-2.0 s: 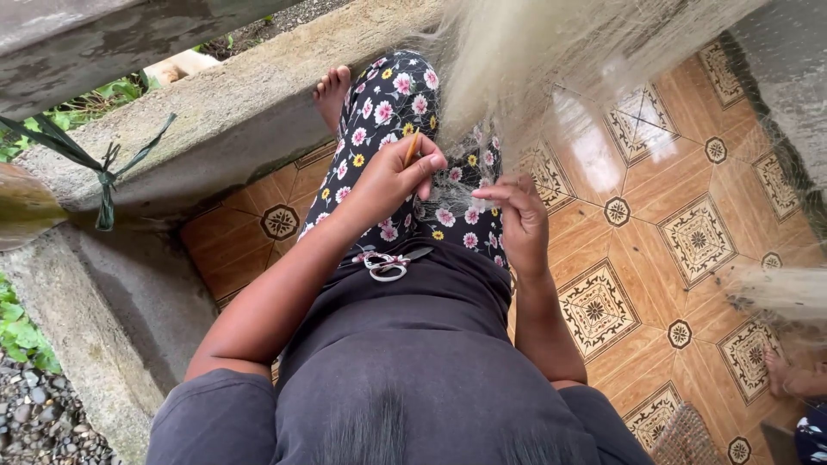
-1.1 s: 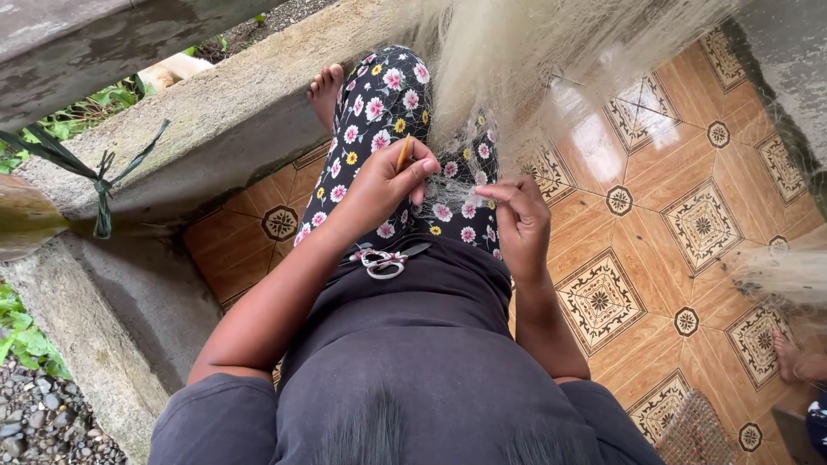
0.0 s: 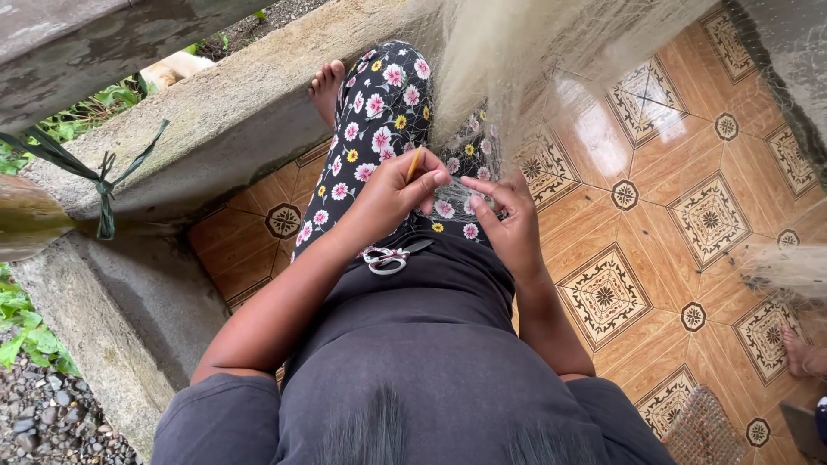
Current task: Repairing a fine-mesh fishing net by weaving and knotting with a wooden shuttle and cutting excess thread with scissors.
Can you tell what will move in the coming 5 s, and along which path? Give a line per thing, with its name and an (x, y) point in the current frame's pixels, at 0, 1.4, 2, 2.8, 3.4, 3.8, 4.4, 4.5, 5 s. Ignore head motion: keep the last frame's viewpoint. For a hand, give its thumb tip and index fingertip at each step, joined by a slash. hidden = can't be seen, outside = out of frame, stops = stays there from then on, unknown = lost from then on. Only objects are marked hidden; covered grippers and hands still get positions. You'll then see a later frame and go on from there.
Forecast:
wooden netting shuttle: (413, 167) (417, 209) (412, 221) (424, 221) (414, 255) (412, 249) (414, 248) (415, 249) (418, 207)
pale fine-mesh fishing net: (507, 71) (512, 91) (495, 100) (496, 106) stops
left hand: (444, 175)/(447, 181) (445, 230)/(437, 188) (438, 241)/(432, 205) (459, 219)/(450, 232) (451, 269)/(462, 264) (442, 263)/(453, 259) (443, 258)/(451, 257) (446, 259)/(454, 258) (445, 206)/(438, 208)
right hand: (474, 196)/(466, 175) (491, 185)/(482, 179) (502, 190)/(492, 187) (497, 189)/(487, 185) (503, 197)/(491, 197) (508, 201)/(498, 196) (509, 196)/(509, 195) (505, 194)/(505, 193) (489, 191)/(486, 181)

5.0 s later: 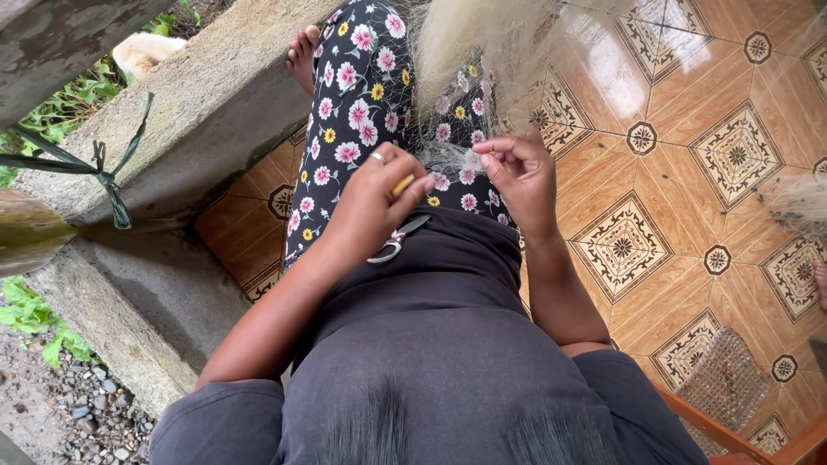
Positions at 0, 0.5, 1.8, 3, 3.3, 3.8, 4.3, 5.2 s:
wooden netting shuttle: (401, 187) (403, 142) (345, 122) (347, 138) (339, 139) (330, 145) (342, 159) (402, 183)
pale fine-mesh fishing net: (476, 62) (470, 66) (470, 69) (462, 74) (463, 77) (456, 82) (453, 93) (457, 65)
left hand: (430, 183)/(423, 186) (443, 154)/(436, 163) (388, 124)/(391, 140) (388, 143)/(392, 161) (381, 144)/(383, 157) (366, 149)/(368, 163) (367, 154)/(349, 180) (426, 181)/(416, 193)
right hand: (480, 159)/(476, 149) (470, 155)/(465, 145) (471, 149)/(477, 155) (472, 155)/(453, 166) (484, 163)/(480, 171) (489, 155)/(483, 162) (484, 144)/(475, 152) (499, 144)/(484, 139)

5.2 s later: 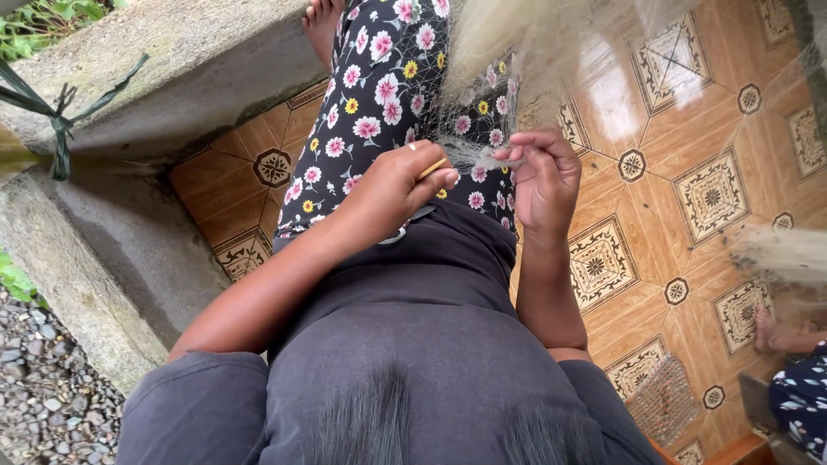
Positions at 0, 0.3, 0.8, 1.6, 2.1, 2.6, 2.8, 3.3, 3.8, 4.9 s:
wooden netting shuttle: (429, 171) (430, 174) (427, 163) (434, 174) (434, 155) (439, 148) (441, 150) (441, 167) stops
pale fine-mesh fishing net: (507, 58) (508, 58) (515, 61) (521, 71) (522, 72) (522, 74) (521, 74) (520, 79) (522, 81) (516, 85)
left hand: (455, 172)/(441, 183) (455, 175)/(442, 186) (444, 160)/(443, 161) (448, 161)/(448, 160) (459, 164)/(468, 156) (467, 174)/(474, 162) (466, 171)/(472, 157) (464, 183)/(465, 167) (465, 181)/(477, 163) (468, 196)/(471, 184)
right hand: (528, 148)/(513, 139) (532, 144)/(521, 116) (527, 158)/(524, 124) (520, 182)/(514, 160) (516, 191)/(508, 177) (520, 196)/(514, 184) (521, 197)/(515, 185) (532, 188)/(531, 177) (528, 190)/(526, 179) (520, 172)/(507, 155)

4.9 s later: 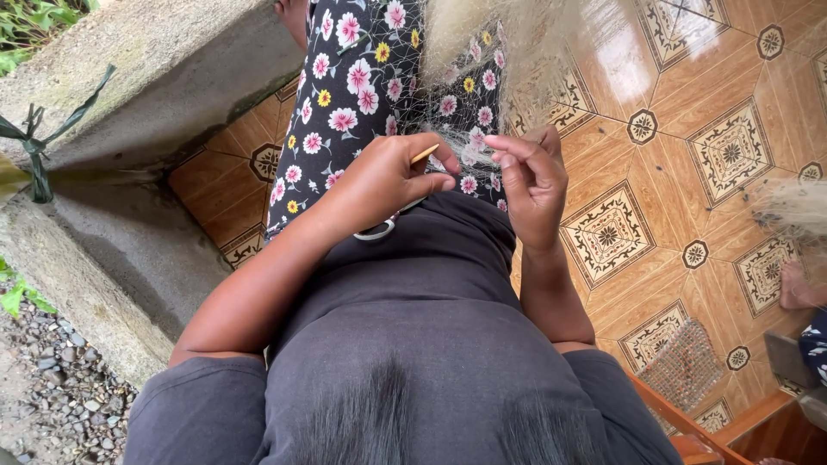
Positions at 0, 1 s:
wooden netting shuttle: (421, 155) (401, 148)
left hand: (450, 184)/(452, 171) (433, 164)/(424, 160)
right hand: (503, 153)/(487, 136) (515, 159)/(508, 159)

